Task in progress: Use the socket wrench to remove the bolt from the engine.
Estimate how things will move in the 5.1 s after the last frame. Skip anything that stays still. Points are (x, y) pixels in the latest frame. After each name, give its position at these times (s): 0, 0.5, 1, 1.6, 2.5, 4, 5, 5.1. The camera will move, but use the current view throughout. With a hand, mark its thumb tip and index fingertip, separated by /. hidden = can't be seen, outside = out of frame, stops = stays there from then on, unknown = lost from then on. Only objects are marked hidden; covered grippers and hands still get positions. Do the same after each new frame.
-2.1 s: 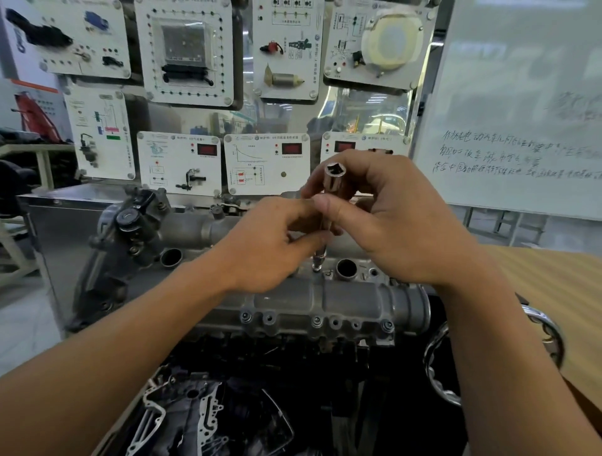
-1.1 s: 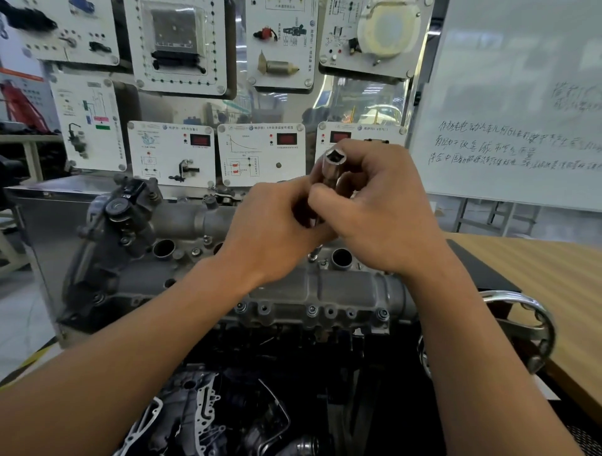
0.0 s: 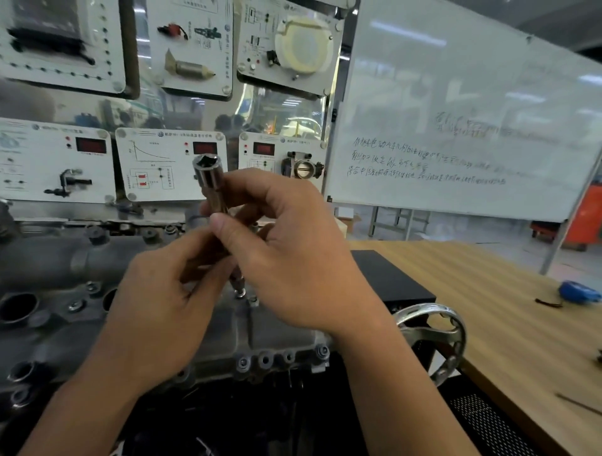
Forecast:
chrome socket wrench extension: (222, 221) (187, 206) (150, 234) (140, 241) (126, 236) (168, 238) (148, 236) (124, 230)
left hand: (242, 259)/(261, 221) (207, 257)/(216, 216) (161, 268)/(172, 234) (170, 268)/(156, 249) (145, 254)/(155, 229) (180, 257)/(174, 230) (170, 265)/(169, 252) (167, 257)/(138, 251)
right hand: (220, 215)/(206, 200) (186, 208)/(161, 171) (145, 233)/(120, 207) (97, 243)/(118, 214) (91, 222)/(106, 114) (101, 200)/(120, 171) (96, 230)/(80, 160) (73, 232)/(90, 179)

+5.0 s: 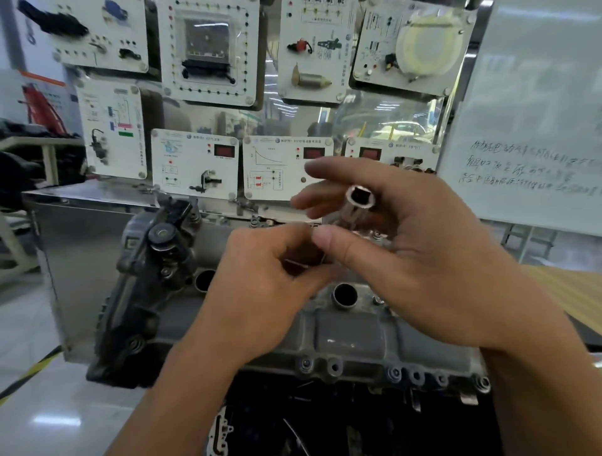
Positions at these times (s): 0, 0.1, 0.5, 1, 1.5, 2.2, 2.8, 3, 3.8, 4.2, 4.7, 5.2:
chrome socket wrench extension: (339, 235) (320, 228) (323, 228) (319, 225) (344, 225) (326, 230) (314, 231) (309, 224) (226, 220) (227, 220) (218, 220) (227, 224)
left hand: (346, 264)/(343, 251) (342, 256)/(316, 247) (333, 257)/(353, 245) (329, 256)/(348, 235) (340, 257)/(351, 223) (342, 250)/(329, 234) (329, 256)/(348, 255) (327, 249)/(337, 239) (249, 232)/(253, 205) (253, 229)/(258, 207) (248, 231)/(254, 213) (242, 237)/(255, 213)
right hand: (314, 227)/(301, 164) (297, 226)/(313, 181) (318, 223)/(308, 173) (325, 210)/(320, 163) (335, 209)/(338, 145) (320, 212)/(322, 164) (306, 227)/(295, 217) (308, 220)/(283, 199) (226, 209)/(210, 179) (228, 213)/(212, 184) (201, 211)/(206, 205) (222, 212)/(234, 226)

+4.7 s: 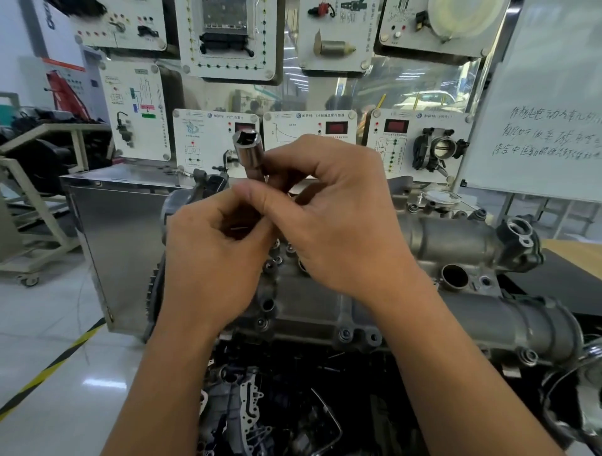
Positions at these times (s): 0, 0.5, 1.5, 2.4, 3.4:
chrome socket wrench extension: (261, 193) (269, 197) (279, 192) (298, 188) (282, 189)
left hand: (289, 204)/(297, 184) (283, 210)/(296, 185) (292, 203)/(287, 172) (304, 213)/(292, 189) (300, 209)/(294, 202)
right hand: (244, 184)/(249, 177) (265, 184)/(275, 198) (252, 180)/(273, 177) (265, 155)/(291, 171) (244, 175)/(273, 183)

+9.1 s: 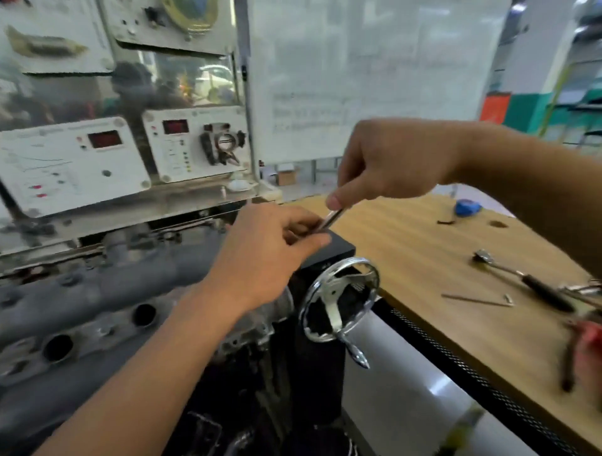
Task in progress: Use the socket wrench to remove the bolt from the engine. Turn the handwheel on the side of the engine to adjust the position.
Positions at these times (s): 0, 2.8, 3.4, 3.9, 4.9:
chrome socket wrench extension: (329, 220) hidden (529, 353) stops
grey metal engine: (103, 362) (103, 362) (76, 366) (60, 355) (56, 330)
left hand: (331, 239)/(337, 226) (125, 305)/(124, 302) (121, 282)/(113, 286) (135, 265)/(124, 276) (123, 259)/(125, 277)
right hand: (315, 208)/(358, 211) (375, 301)/(350, 303) (385, 295)/(391, 299) (386, 286)/(383, 287) (330, 325)/(319, 345)

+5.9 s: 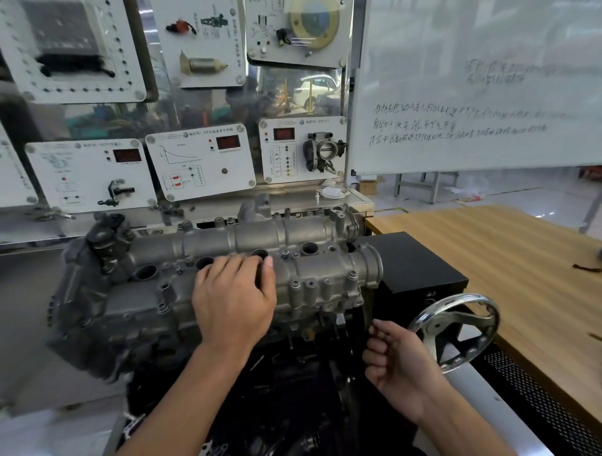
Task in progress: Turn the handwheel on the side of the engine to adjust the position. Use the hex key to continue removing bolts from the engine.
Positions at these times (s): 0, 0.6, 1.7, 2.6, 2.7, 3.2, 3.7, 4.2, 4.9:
L-shaped hex key: (595, 337) (595, 337) outside (314, 160) (321, 163) (321, 170) stops
left hand: (265, 259)/(258, 272) (261, 269)/(262, 275) outside (318, 182)/(322, 179) (322, 187)/(326, 183) (319, 189)/(324, 187) (319, 190)/(322, 185) (322, 185)/(332, 177) (323, 187)/(331, 184)
right hand: (367, 324)/(373, 334) (350, 299)/(355, 311) outside (310, 154)/(309, 165) (316, 157)/(313, 169) (319, 161)/(314, 171) (314, 170)/(311, 173) (322, 170)/(317, 183) (322, 168)/(315, 172)

